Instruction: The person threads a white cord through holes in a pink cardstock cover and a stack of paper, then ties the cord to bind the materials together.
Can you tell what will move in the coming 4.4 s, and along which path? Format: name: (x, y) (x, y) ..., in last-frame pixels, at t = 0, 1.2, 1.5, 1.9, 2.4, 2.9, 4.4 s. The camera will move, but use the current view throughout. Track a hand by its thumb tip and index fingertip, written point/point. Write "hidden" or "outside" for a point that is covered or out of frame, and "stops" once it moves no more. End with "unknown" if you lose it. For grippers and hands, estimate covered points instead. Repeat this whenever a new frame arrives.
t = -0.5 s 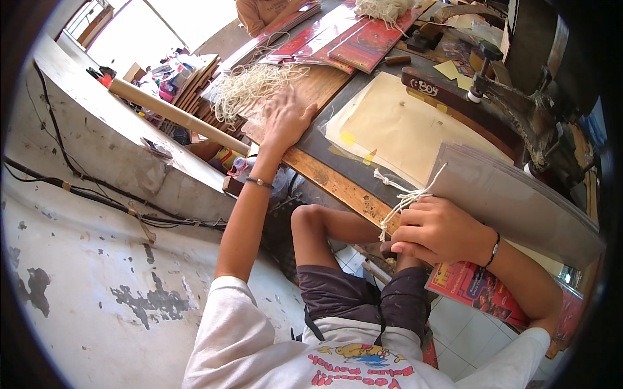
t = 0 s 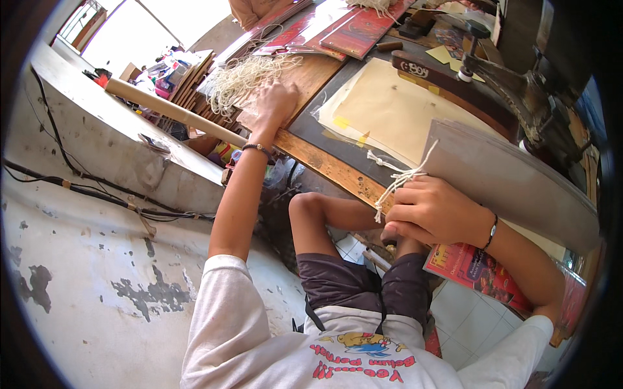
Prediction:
pink printed cardstock cover: (484, 275) (484, 275) (484, 275) (488, 262) (496, 284) (497, 286) (497, 281)
white cord: hidden (378, 184) (432, 175) (448, 202) (459, 223) (452, 230) (457, 222)
left hand: (295, 85)/(281, 84) (372, 202)/(339, 203) (413, 187)/(380, 189) (439, 277)/(433, 250) (439, 278)/(435, 258) (442, 247)/(440, 235) (448, 279)/(445, 234)
right hand: (392, 233)/(401, 223) (393, 217)/(386, 200) (446, 160)/(426, 133) unknown

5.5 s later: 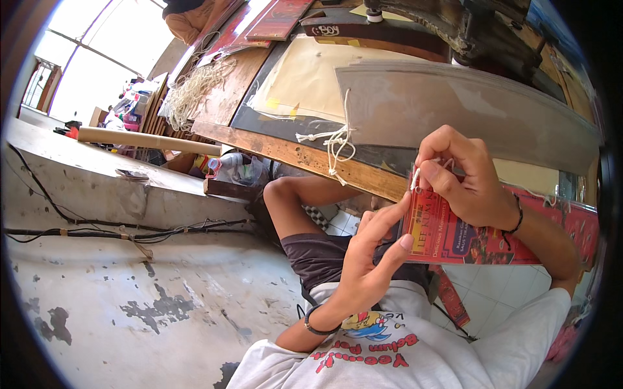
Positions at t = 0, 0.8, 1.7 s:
pink printed cardstock cover: (479, 231) (479, 233) (457, 224)
white cord: (416, 179) (404, 186) (383, 193)
left hand: (407, 238)/(403, 198) (405, 203)/(392, 161) (368, 205)/(374, 190)
right hand: (422, 163)/(424, 161) (411, 177)/(410, 170) (388, 191)/(384, 183)

